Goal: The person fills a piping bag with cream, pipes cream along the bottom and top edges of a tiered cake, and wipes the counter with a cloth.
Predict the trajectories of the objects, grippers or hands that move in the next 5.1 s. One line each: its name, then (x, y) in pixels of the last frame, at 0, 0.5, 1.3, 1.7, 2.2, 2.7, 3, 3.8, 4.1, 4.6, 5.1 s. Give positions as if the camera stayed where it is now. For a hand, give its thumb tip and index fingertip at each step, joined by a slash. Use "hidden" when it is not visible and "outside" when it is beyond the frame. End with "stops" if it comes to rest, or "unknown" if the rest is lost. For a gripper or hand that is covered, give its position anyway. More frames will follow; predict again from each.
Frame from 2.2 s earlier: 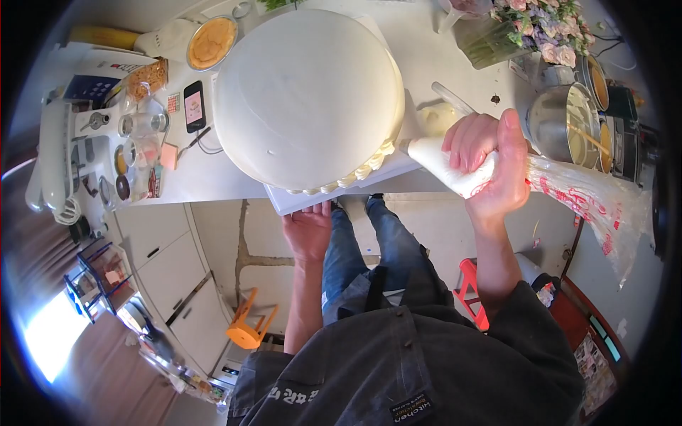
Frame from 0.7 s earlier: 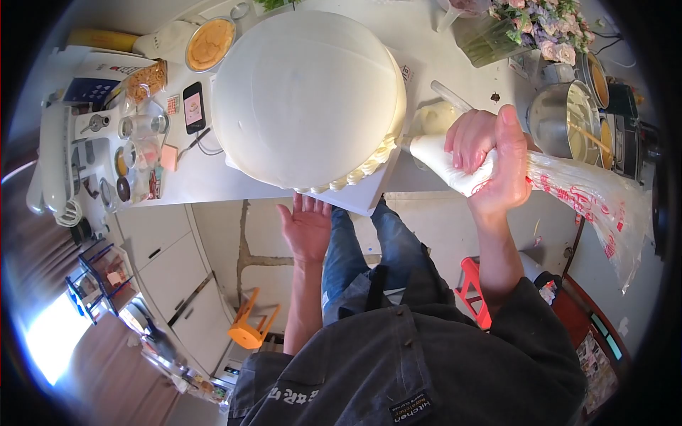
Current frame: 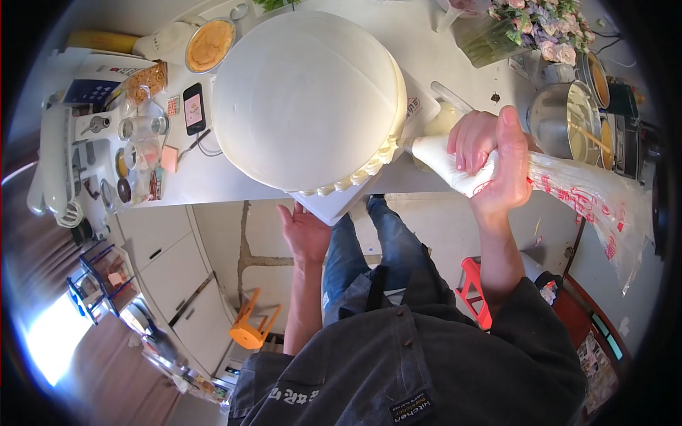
piping bag of cream with red print: (517, 173) (517, 164) (517, 159) (517, 161) (516, 166) (518, 165) (520, 161) (520, 157) (520, 151) stops
white tiered cake on a square board: (308, 104) (310, 99) (309, 94) (310, 96) (310, 99) (316, 96) stops
right hand: (514, 115)/(482, 163) (513, 105)/(481, 155) (513, 104)/(483, 149) (508, 102)/(483, 152) (507, 109)/(480, 154) (508, 110)/(482, 154) (510, 107)/(482, 148) (504, 98)/(486, 152) (502, 95)/(485, 145) (498, 98)/(485, 150) (495, 95)/(484, 148)

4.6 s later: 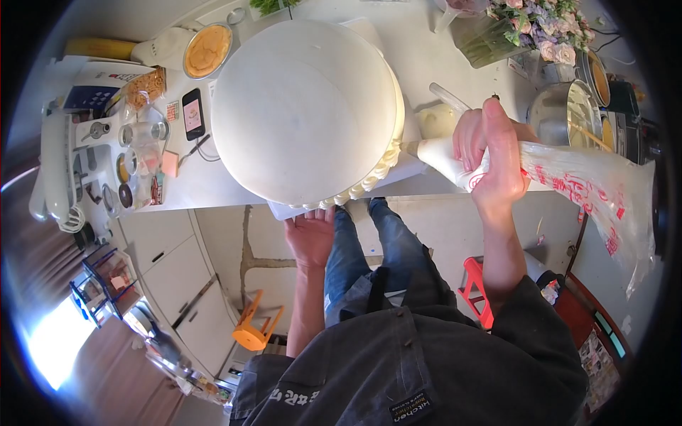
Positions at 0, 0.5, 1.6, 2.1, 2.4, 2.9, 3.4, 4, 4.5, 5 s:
piping bag of cream with red print: (517, 164) (516, 159) (516, 156) (516, 147) (517, 146) (517, 136) (552, 172) hidden outside outside
left hand: (283, 211)/(301, 191) (282, 211)/(304, 192) (284, 211)/(306, 193) (284, 210)/(307, 193) (284, 208)/(307, 193) (279, 210)/(302, 196) (284, 211)/(308, 193) (277, 228)/(304, 212) (235, 251)/(252, 240) (234, 246)/(256, 236)
right hand: (494, 105)/(480, 158) (490, 102)/(480, 155) (481, 101)/(472, 147) (479, 93)/(473, 142) (480, 90)/(478, 142) (480, 84)/(479, 135) (565, 115)/(536, 158) unknown

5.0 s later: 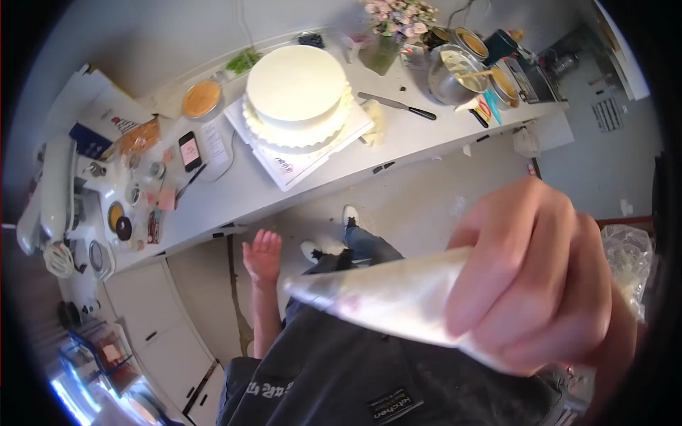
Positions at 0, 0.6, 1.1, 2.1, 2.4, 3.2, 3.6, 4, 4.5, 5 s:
piping bag of cream with red print: (442, 298) (467, 205) (438, 216) (448, 58) (409, 19) (390, 26) stops
left hand: (243, 243)/(261, 231) (382, 248)/(378, 220) (451, 216)/(430, 209) (281, 169)/(295, 161) (267, 169)/(281, 155) (285, 180)/(294, 167) (277, 184)/(290, 170) (280, 185)/(294, 170) stops
right hand: (595, 333)/(518, 373) (434, 168)/(401, 163) (367, 188)/(342, 197) (457, 34)/(437, 56) outside/(395, 25) (378, 12)/(375, 36) (377, 14)/(376, 36) (376, 13)/(376, 36) stops

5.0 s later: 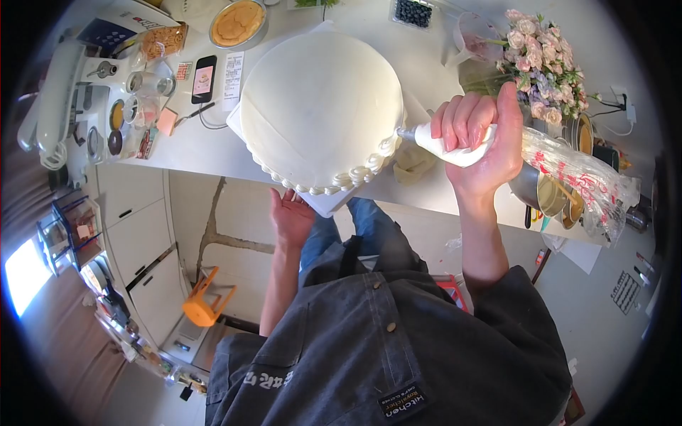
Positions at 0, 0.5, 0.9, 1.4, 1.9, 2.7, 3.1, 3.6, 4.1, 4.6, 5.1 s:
piping bag of cream with red print: (519, 149) (517, 148) (515, 145) (515, 143) (513, 134) (512, 130) (512, 129) (513, 131) (512, 125) (511, 118) (509, 117)
right hand: (515, 94)/(483, 141) (507, 95)/(481, 149) (503, 92)/(479, 150) (506, 91)/(478, 143) (501, 82)/(475, 132) (495, 77)/(474, 129) (492, 76)/(472, 127) (488, 77)/(472, 130) (487, 74)/(466, 121) (486, 71)/(451, 90) (483, 74)/(452, 96)

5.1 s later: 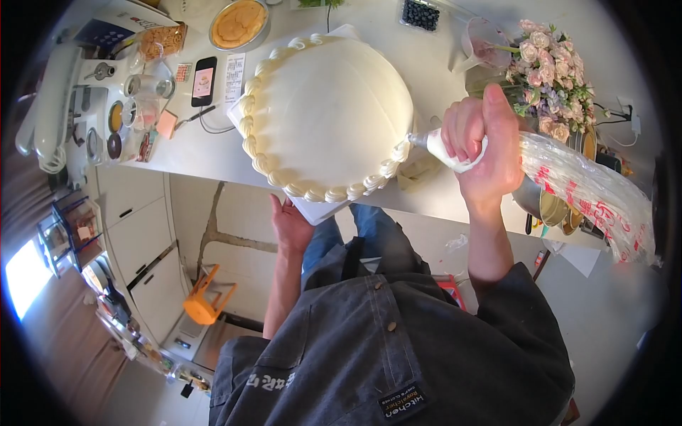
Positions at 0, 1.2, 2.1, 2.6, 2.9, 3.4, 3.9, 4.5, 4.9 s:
piping bag of cream with red print: (524, 155) (525, 147) (525, 151) (573, 181) (626, 285) (524, 222) (500, 216) (507, 205) (510, 201)
left hand: (272, 193)/(300, 180) (273, 194)/(295, 180) (272, 194)/(297, 182) (274, 191)/(296, 181) (268, 189)/(296, 177) (263, 187)/(290, 178) stops
right hand: (502, 106)/(468, 129) (485, 91)/(457, 115) (471, 85)/(467, 136) (639, 176)/(595, 180) unknown

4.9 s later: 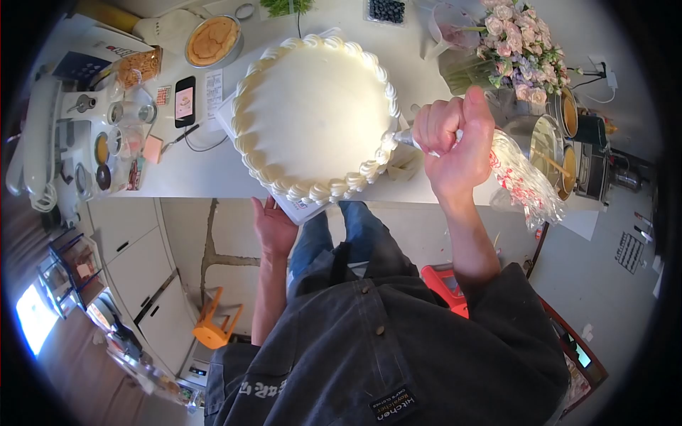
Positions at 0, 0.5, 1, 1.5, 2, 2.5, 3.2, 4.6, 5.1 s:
piping bag of cream with red print: (501, 157) (499, 151) (514, 187) (532, 332) (501, 390) (507, 364) (541, 300) (577, 206) (575, 216)
pale yellow cloth: (404, 164) (404, 164) (404, 164) (404, 164) (404, 164) (404, 164) (404, 164) (412, 141) (411, 141)
left hand: (253, 197)/(279, 182) (255, 198)/(280, 183) (263, 197)/(277, 186) (292, 211)/(299, 203) (246, 184)/(259, 173) (262, 191)/(267, 183) (298, 205)/(300, 200) (417, 166)/(425, 144) (415, 164)/(425, 143)
right hand: (479, 95)/(452, 143) (478, 86)/(454, 135) (538, 134)/(494, 179) (572, 266)/(531, 286) (534, 323)/(501, 334) (532, 305)/(501, 317) (544, 252)/(518, 265) (581, 170)/(568, 174) (578, 186)/(560, 191)

